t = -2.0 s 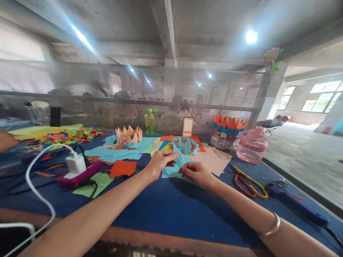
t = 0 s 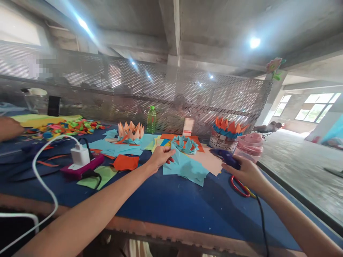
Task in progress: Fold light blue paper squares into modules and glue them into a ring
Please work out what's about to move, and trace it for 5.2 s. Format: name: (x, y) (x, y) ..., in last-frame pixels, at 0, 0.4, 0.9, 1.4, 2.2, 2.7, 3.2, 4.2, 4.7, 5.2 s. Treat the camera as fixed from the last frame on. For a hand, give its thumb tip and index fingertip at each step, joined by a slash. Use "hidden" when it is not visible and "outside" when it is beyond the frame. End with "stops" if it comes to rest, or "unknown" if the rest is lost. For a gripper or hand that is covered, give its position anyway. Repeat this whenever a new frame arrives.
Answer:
folded light blue paper module: (175, 154) (172, 153) (174, 152) (174, 152) (174, 151) (173, 150) (172, 150) (171, 149) (171, 148) (166, 138)
dark blue glue gun: (227, 158) (200, 157) (194, 166) (194, 165) (194, 166) (194, 167) (194, 167) (278, 190) (286, 200) (286, 200)
left hand: (178, 151)/(175, 155) (173, 150)/(172, 154) (176, 149)/(171, 155) (175, 150)/(173, 155) (175, 149)/(173, 154) (174, 147)/(172, 153) (173, 145)/(172, 150) (172, 145)/(172, 149) (172, 144)/(172, 149) (166, 135)/(168, 138)
right hand: (222, 163)/(223, 161) (195, 164)/(194, 163) (193, 172)/(196, 175) (192, 172)/(197, 176) (192, 173)/(198, 177) (193, 173)/(198, 177) (194, 174)/(198, 178) (274, 197)/(279, 192) (205, 157)/(202, 149) (193, 154)/(189, 156)

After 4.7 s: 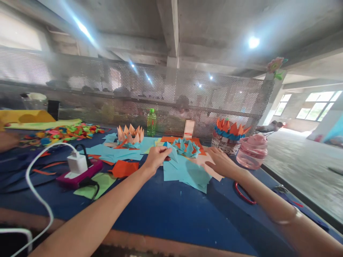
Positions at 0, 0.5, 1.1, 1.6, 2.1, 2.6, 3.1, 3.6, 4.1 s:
folded light blue paper module: (172, 153) (167, 142) (191, 162) (191, 167) (192, 171) (194, 183) (195, 189) stops
light blue paper ring: (186, 148) (184, 153) (184, 182) (186, 185) (197, 176) (194, 175) (191, 175) (190, 173) (188, 172)
left hand: (174, 149)/(173, 154) (167, 139)/(169, 143) (192, 158)/(182, 166) (191, 166)/(182, 175) (192, 169)/(193, 175) (193, 182)/(194, 188) (194, 186)/(193, 194) (195, 188)/(191, 197) (196, 188)/(189, 195)
right hand: (207, 161)/(204, 152) (195, 158)/(191, 160) (201, 194)/(198, 199) (196, 203)/(199, 197) (204, 202)/(199, 212) (207, 197)/(204, 211) (203, 198)/(204, 208) (201, 194)/(204, 203) (198, 195)/(203, 198)

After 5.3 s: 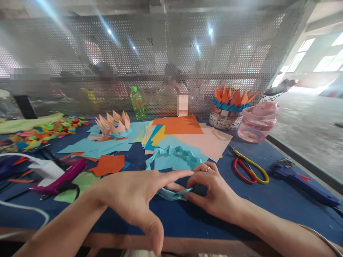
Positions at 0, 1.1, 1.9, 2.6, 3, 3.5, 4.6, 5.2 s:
folded light blue paper module: (181, 193) (186, 192) (186, 194) (188, 196) (194, 157) hidden hidden hidden
light blue paper ring: (174, 171) (175, 175) (176, 177) (174, 181) (187, 146) (184, 129) (189, 133) (189, 133)
light blue paper square: (181, 148) (181, 148) (181, 148) (181, 148) (181, 148) (181, 148) (172, 161) (181, 162)
left hand: (167, 249)/(192, 171) (177, 198)/(200, 172) (178, 201)/(194, 170) (173, 154)/(179, 152) (152, 131)/(156, 133) (164, 152)/(168, 148) unknown
right hand: (186, 196)/(189, 192) (185, 202)/(187, 194) (187, 204)/(185, 191) (184, 208)/(186, 202) (187, 166)/(189, 165) (181, 139)/(187, 137) (194, 158)/(190, 153) (195, 161)/(191, 158)

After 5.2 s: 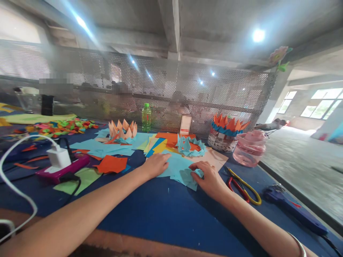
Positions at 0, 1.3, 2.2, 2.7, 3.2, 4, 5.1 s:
left hand: (169, 163)/(172, 157) (180, 167)/(180, 163) (180, 166)/(184, 168) (184, 174)/(183, 155) (182, 166)/(185, 162) (182, 169)/(184, 167) (187, 177)/(183, 171)
right hand: (193, 173)/(189, 169) (191, 166)/(191, 171) (191, 167)/(192, 169) (193, 164)/(197, 168) (191, 164)/(191, 162) (190, 166)/(192, 173) (183, 178)/(182, 170)

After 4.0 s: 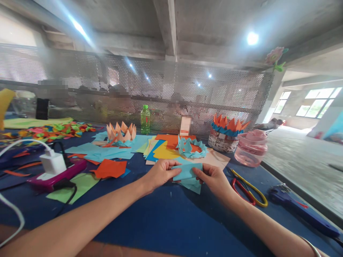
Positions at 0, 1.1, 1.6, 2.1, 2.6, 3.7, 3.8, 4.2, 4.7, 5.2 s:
light blue paper square: (186, 171) (186, 172) (186, 171) (182, 170) (181, 168) (190, 169) (191, 169) (188, 169) (187, 169) (184, 164)
left hand: (185, 171)/(187, 169) (190, 180)/(186, 174) (189, 181)/(186, 174) (183, 177)/(182, 168) (180, 176)/(179, 168) (179, 177)/(178, 169) (179, 176)/(177, 168) (189, 179)/(186, 175) (185, 177)/(179, 178) (182, 172)/(176, 174)
right hand: (193, 168)/(195, 176) (186, 181)/(185, 172) (187, 179)/(187, 172) (191, 174)/(194, 166) (195, 169)/(197, 163) (193, 174)/(196, 160) (193, 172)/(197, 160) (190, 176)/(193, 162) (191, 173)/(194, 161) (196, 168)/(199, 157)

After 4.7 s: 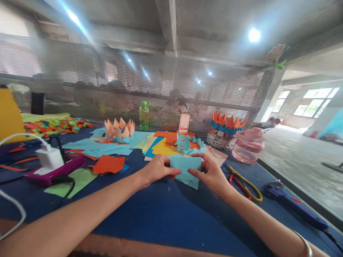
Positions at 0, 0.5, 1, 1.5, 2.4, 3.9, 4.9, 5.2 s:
left hand: (183, 173)/(177, 174) (180, 168)/(174, 170) (183, 174)/(176, 174) (176, 158)/(173, 162) (183, 176)/(185, 170) (187, 175)/(188, 162) (187, 172)/(187, 163) (186, 172)/(185, 166)
right hand: (189, 169)/(192, 157) (194, 164)/(197, 154) (189, 171)/(191, 157) (194, 165)/(196, 155) (191, 177)/(184, 158) (187, 170)/(190, 176) (187, 168)/(197, 153) (187, 169)/(197, 153)

